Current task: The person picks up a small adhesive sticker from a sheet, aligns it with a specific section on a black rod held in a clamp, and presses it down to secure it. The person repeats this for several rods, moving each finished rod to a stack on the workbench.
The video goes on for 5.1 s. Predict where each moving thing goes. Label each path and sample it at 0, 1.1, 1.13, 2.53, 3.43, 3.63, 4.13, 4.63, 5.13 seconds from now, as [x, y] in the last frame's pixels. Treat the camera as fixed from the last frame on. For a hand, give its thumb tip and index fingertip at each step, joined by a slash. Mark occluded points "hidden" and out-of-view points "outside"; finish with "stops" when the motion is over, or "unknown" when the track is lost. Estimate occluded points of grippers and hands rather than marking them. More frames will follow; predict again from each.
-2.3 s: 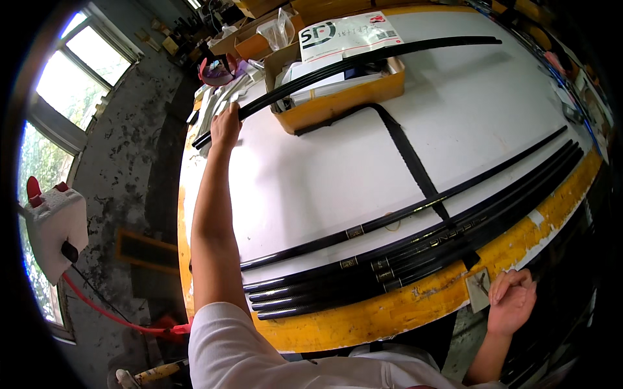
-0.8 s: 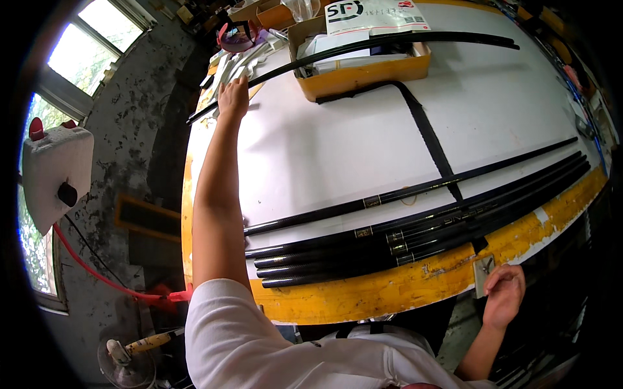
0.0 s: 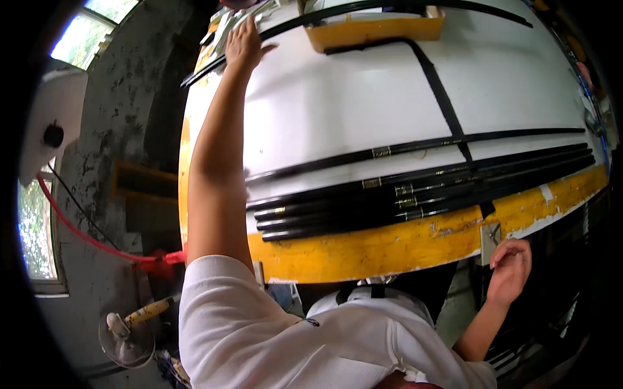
sticker sheet with six rows of gold labels: hidden [204, 206] [204, 206] [262, 266] [287, 289] [302, 291] [302, 317] [304, 304] [227, 214]
left hand: [273, 43]/[252, 11] [217, 249]/[212, 246] [217, 245]/[211, 242] [296, 316]/[290, 313] [275, 324]/[299, 283] [306, 331]/[329, 296] [247, 321]/[319, 271] [272, 308]/[311, 257] [197, 236]/[202, 221]
right hand: [521, 253]/[508, 248] [371, 288]/[364, 285] [362, 290]/[354, 287] [293, 278]/[297, 245] [318, 280]/[309, 258] [333, 278]/[316, 258] [337, 301]/[317, 287] [326, 284]/[302, 267] [346, 225]/[341, 198]

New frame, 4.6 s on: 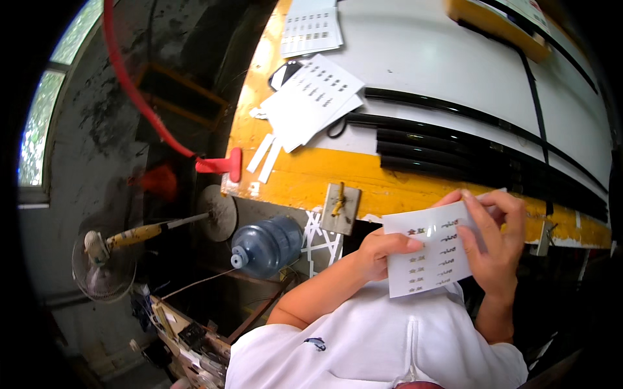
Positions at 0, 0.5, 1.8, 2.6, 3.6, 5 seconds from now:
sticker sheet with six rows of gold labels: [433, 248] [349, 114] [340, 78] stops
sticker sheet with four rows of gold labels: hidden hidden [426, 110] [442, 104] [514, 181] [503, 209]
left hand: [418, 245]/[452, 194] [304, 125]/[314, 109] [419, 195]/[426, 125] [420, 198]/[431, 130] [497, 221]/[505, 185] [483, 260]/[503, 230]
right hand: [466, 227]/[470, 197] [488, 173]/[498, 144] [455, 124]/[457, 117] [463, 86]/[467, 85] [554, 135]/[561, 129] [531, 209]/[548, 184]

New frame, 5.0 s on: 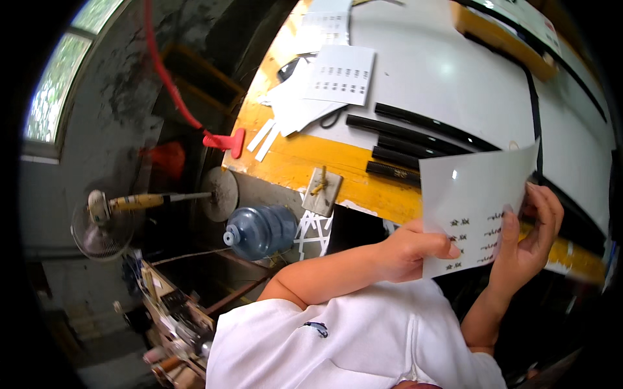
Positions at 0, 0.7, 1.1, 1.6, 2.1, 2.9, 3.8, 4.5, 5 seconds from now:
sticker sheet with four rows of gold labels: [474, 207] [466, 166] [439, 163] [433, 170] [437, 175] [413, 187] [421, 193] [448, 78] [448, 78]
left hand: [448, 255]/[474, 229] [397, 206]/[419, 180] [353, 194]/[385, 170] [355, 194]/[385, 174] [362, 195]/[393, 176] [372, 232]/[403, 200] [412, 244]/[433, 215] [414, 72]/[391, 62] [314, 96]/[280, 83]
right hand: [506, 212]/[526, 187] [485, 117]/[476, 108] [425, 93]/[425, 83] [419, 102]/[423, 85] [433, 117]/[442, 90] [436, 203]/[440, 164] [471, 226]/[475, 219] [503, 221]/[504, 221] [503, 203]/[502, 204]

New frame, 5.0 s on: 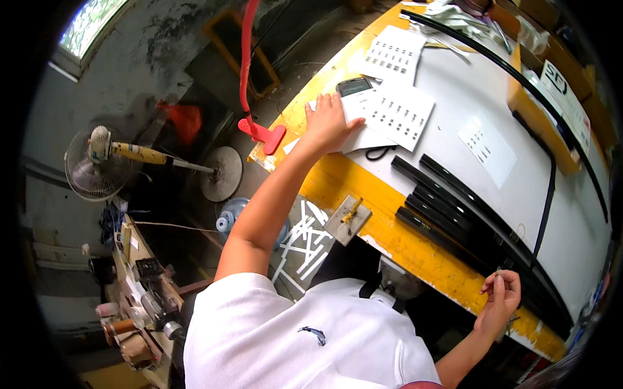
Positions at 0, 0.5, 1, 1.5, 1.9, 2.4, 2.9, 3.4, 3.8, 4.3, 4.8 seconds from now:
black rod with gold bands: [508, 231] [508, 231] [508, 231] [508, 231] [508, 231] [508, 231] [508, 231] [508, 231] [503, 226] [502, 222] [512, 271]
stack of white sticker sheets: [355, 124] [365, 148] stops
left hand: [363, 120]/[333, 94] [370, 158]/[350, 119] [366, 161]/[353, 122] [344, 141]/[354, 118] [356, 108]/[380, 100] [341, 106]/[376, 95] [351, 95]/[381, 84] [475, 234]/[486, 228] [482, 214]/[487, 205] [486, 210]/[492, 199] [494, 277]/[506, 261]
right hand: [500, 275]/[499, 276] [500, 241]/[501, 239] [491, 234]/[493, 231] [493, 234]/[494, 235] [495, 245]/[495, 247] [498, 290]/[499, 288] [497, 311]/[501, 309] [494, 323]/[501, 323] [497, 321]/[502, 321] [497, 315]/[502, 315] [522, 334]/[526, 333]

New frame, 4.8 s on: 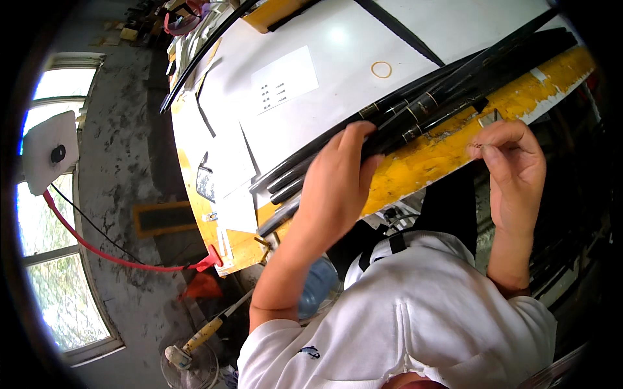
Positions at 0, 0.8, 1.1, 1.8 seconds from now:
black rod with gold bands: [443, 88] [459, 110] [398, 76] [349, 84]
left hand: [377, 155]/[366, 129] [422, 212]/[415, 163] [353, 158]/[337, 121] [306, 135]/[302, 113]
right hand: [484, 148]/[488, 140] [478, 162]/[483, 151] [468, 154]/[468, 155] [465, 161]/[468, 156]

